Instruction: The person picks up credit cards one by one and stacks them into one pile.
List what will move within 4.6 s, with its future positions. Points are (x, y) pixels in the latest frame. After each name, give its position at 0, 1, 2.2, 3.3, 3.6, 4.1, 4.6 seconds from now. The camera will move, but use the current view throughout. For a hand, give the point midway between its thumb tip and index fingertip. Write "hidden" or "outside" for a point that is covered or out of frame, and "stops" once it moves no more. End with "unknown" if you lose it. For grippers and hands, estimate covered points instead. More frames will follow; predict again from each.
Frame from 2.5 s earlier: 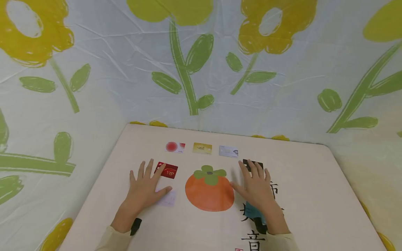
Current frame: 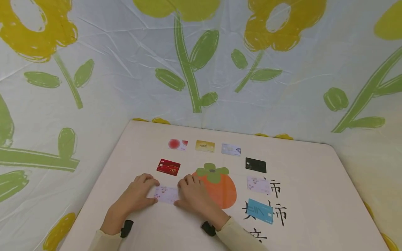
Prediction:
lavender floral card: (166, 195) (166, 194) (166, 194) (202, 178) (212, 177) (216, 177) (216, 176)
left hand: (164, 193) (165, 192) (164, 189) (199, 176) (208, 175) (214, 173) (214, 173)
right hand: (184, 195) (184, 194) (184, 190) (218, 176) (227, 175) (232, 174) (230, 173)

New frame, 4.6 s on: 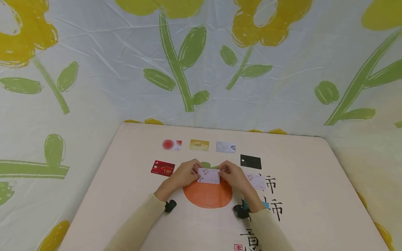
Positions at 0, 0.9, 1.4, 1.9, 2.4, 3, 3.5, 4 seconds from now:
lavender floral card: (209, 176) (207, 181) (200, 181) stops
left hand: (208, 172) (207, 172) (202, 171) (186, 170) (170, 167) (161, 165) stops
right hand: (225, 171) (226, 171) (224, 171) (213, 169) (198, 165) (183, 164) (179, 168) (178, 170)

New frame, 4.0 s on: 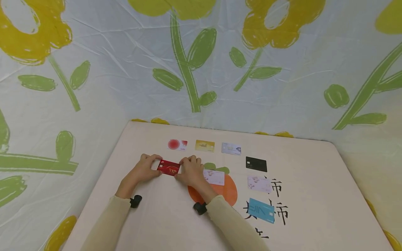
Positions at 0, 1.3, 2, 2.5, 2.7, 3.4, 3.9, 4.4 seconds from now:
dark red VIP card: (168, 167) (168, 167) (174, 167) (182, 167) (187, 168) (205, 173) (214, 174) (216, 176)
left hand: (168, 166) (166, 164) (172, 164) (180, 165) (184, 166) (201, 170) (211, 172) (211, 172)
right hand: (184, 170) (187, 165) (191, 164) (201, 165) (205, 165) (223, 170) (232, 172) (233, 173)

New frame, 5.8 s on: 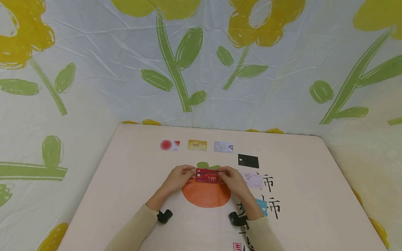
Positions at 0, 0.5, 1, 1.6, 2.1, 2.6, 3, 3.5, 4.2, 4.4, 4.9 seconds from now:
dark red VIP card: (207, 176) (206, 176) (200, 170) stops
left hand: (202, 170) (201, 171) (189, 166) (170, 153) (165, 142) (166, 143) (166, 144) (166, 144) (166, 142) (167, 142) (172, 145)
right hand: (225, 173) (225, 172) (220, 165) (203, 149) (187, 143) (185, 145) (185, 145) (186, 145) (184, 146) (184, 145) (193, 143)

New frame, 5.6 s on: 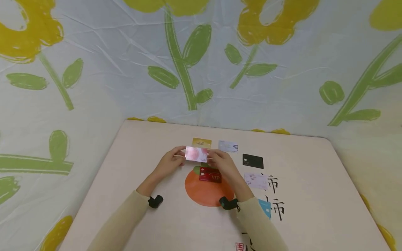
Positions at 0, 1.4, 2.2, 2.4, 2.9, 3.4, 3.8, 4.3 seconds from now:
white card with red circles: (197, 154) (211, 172) stops
left hand: (191, 153) (207, 169) (207, 171) (207, 171) (207, 171) (207, 171) (204, 163) (199, 149)
right hand: (215, 152) (230, 170) (229, 172) (228, 172) (228, 173) (229, 173) (230, 166) (226, 149)

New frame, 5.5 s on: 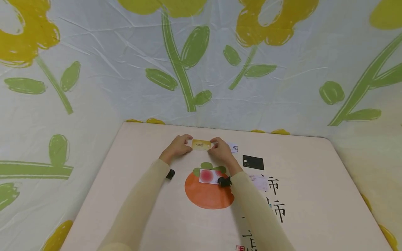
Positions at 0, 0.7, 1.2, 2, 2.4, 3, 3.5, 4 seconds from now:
gold card: (202, 145) (202, 145) (203, 144) (205, 147) (207, 152) (210, 163) (211, 169) (211, 174)
left hand: (199, 144) (199, 144) (199, 143) (202, 148) (203, 153) (206, 163) (207, 170) (207, 174)
right hand: (216, 146) (218, 144) (219, 144) (223, 145) (225, 151) (228, 161) (230, 168) (230, 173)

